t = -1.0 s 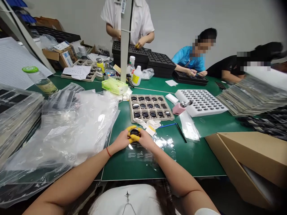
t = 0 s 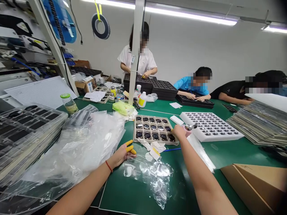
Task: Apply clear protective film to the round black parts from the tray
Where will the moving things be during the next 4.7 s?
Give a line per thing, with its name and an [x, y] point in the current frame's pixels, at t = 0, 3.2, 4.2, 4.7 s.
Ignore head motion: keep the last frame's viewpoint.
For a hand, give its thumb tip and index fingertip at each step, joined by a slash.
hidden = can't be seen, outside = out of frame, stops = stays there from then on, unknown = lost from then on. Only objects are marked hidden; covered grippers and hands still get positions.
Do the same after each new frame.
round black part: hidden [168, 139] [142, 159] [140, 153]
left hand: [134, 145]/[133, 141] [110, 155]/[111, 140] [146, 167]/[148, 155] [144, 160]/[142, 149]
right hand: [171, 130]/[174, 130] [168, 139]/[169, 137] [151, 157]/[150, 156] [148, 145]/[145, 145]

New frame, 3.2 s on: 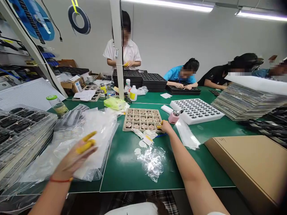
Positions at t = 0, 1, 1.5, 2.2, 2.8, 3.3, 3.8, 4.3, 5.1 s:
round black part: [159, 127] [135, 146] [132, 141] [132, 142] [126, 134] [127, 135] [132, 140] [133, 142] [134, 142]
small white wiping cloth: [138, 133] [138, 133] [136, 133] [126, 145] [136, 135] [136, 135] [135, 133] [133, 131] [133, 131]
left hand: [103, 146]/[103, 133] [138, 152]/[140, 142] [136, 146]/[134, 138] [136, 148]/[136, 140] [132, 137]/[128, 130] [130, 139]/[128, 131] [136, 145]/[134, 136] [137, 148]/[136, 138] [137, 148]/[137, 139]
right hand: [159, 127]/[160, 125] [143, 144]/[142, 143] [140, 134]/[138, 135] [133, 145]/[129, 146] [142, 139]/[141, 133] [144, 136]/[142, 131] [140, 134]/[142, 136] [135, 138]/[137, 140] [137, 139]/[137, 141]

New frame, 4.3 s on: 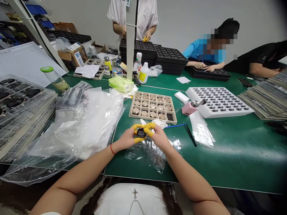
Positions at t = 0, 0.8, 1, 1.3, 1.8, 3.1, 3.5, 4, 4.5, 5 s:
round black part: [141, 133] [142, 133] [142, 133] [142, 133] [142, 133] [147, 131] [170, 117] stops
round black part: [161, 116] [161, 116] [161, 116] [161, 116] [161, 116] [161, 116] [161, 116] [161, 116] [161, 116] [140, 133]
left hand: [145, 139]/[145, 128] [145, 140]/[145, 129] [145, 140]/[145, 129] [146, 141]/[145, 129] [146, 141]/[145, 129] [146, 140]/[146, 128] [144, 136]/[144, 139] [143, 134]/[144, 128] [143, 131]/[142, 125] [145, 140]/[145, 125]
right hand: [144, 129]/[145, 131] [145, 130]/[145, 132] [145, 130]/[146, 132] [145, 130]/[145, 132] [157, 135]/[159, 133] [150, 127]/[149, 120] [172, 113]/[170, 113] [165, 115]/[166, 113] [163, 117]/[160, 115] [144, 132]/[143, 130]

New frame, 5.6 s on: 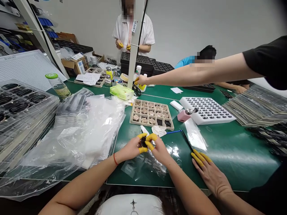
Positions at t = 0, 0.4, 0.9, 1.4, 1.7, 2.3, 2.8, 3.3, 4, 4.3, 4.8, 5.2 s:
round black part: [144, 142] [138, 138] [136, 134] [136, 135] [141, 136] [138, 131] [142, 138] [142, 138] [143, 138] [135, 129] [143, 139] [142, 140]
small white wiping cloth: [144, 130] [146, 132] [133, 135] [136, 130] [143, 127] [144, 131] [141, 128] stops
small white and yellow scraper card: [159, 141] [159, 141] [159, 141] [159, 141] hidden hidden hidden hidden hidden [158, 139] [159, 135] [146, 135]
left hand: [148, 150]/[149, 139] [141, 147]/[142, 135] [140, 141]/[142, 132] [142, 140]/[142, 131] [145, 141]/[142, 131] [142, 137]/[139, 128] [146, 145]/[146, 133] [146, 144]/[146, 133] [147, 145]/[146, 133] [139, 136]/[137, 125] [147, 146]/[146, 136] [146, 146]/[146, 136]
right hand: [149, 140]/[148, 141] [150, 137]/[148, 134] [137, 137]/[134, 137] [140, 135]/[137, 135] [146, 129]/[144, 128] [150, 132]/[149, 133] [145, 134]/[144, 135] [145, 135]/[145, 136] [146, 134]/[145, 136] [157, 139]/[157, 137] [155, 135]/[154, 135] [147, 138]/[144, 136]

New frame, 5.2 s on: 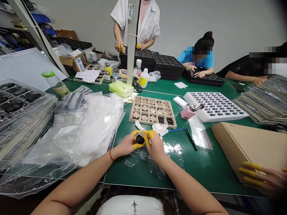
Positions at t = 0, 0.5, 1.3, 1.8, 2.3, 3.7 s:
round black part: [140, 139] [140, 137] [141, 140] [141, 138] [161, 118] [163, 119]
round black part: [153, 119] [153, 119] [153, 119] [153, 119] [153, 119] [140, 140]
small white and yellow scraper card: [144, 134] [141, 139] [146, 134] [157, 138] [160, 139] [160, 139]
right hand: [146, 137]/[144, 135] [146, 139]/[143, 137] [148, 137]/[144, 135] [159, 136]/[158, 131] [161, 120]/[161, 116] [145, 140]/[145, 139]

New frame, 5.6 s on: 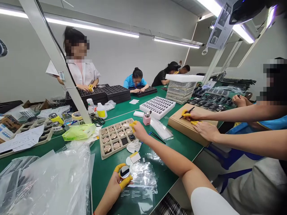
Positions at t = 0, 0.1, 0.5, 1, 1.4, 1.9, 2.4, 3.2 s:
round black part: [125, 171] [122, 170] [119, 170] [118, 179] [122, 174] [120, 171] [117, 170] [124, 171]
small white wiping cloth: [131, 125] [117, 145] [116, 180] [113, 174] [115, 171] [117, 160] [118, 154] [118, 154]
left hand: [130, 176]/[127, 166] [129, 174]/[124, 164] [126, 174]/[120, 162] [127, 176]/[123, 169] [127, 174]/[122, 167] [127, 171]/[121, 164] [120, 171]/[115, 162] [127, 175]/[123, 163]
right hand: [134, 129]/[130, 128] [125, 147]/[120, 146] [122, 180]/[119, 177] [119, 174]/[116, 172] [121, 170]/[118, 170] [122, 158]/[120, 158] [126, 159]/[123, 159] [124, 165]/[124, 166]

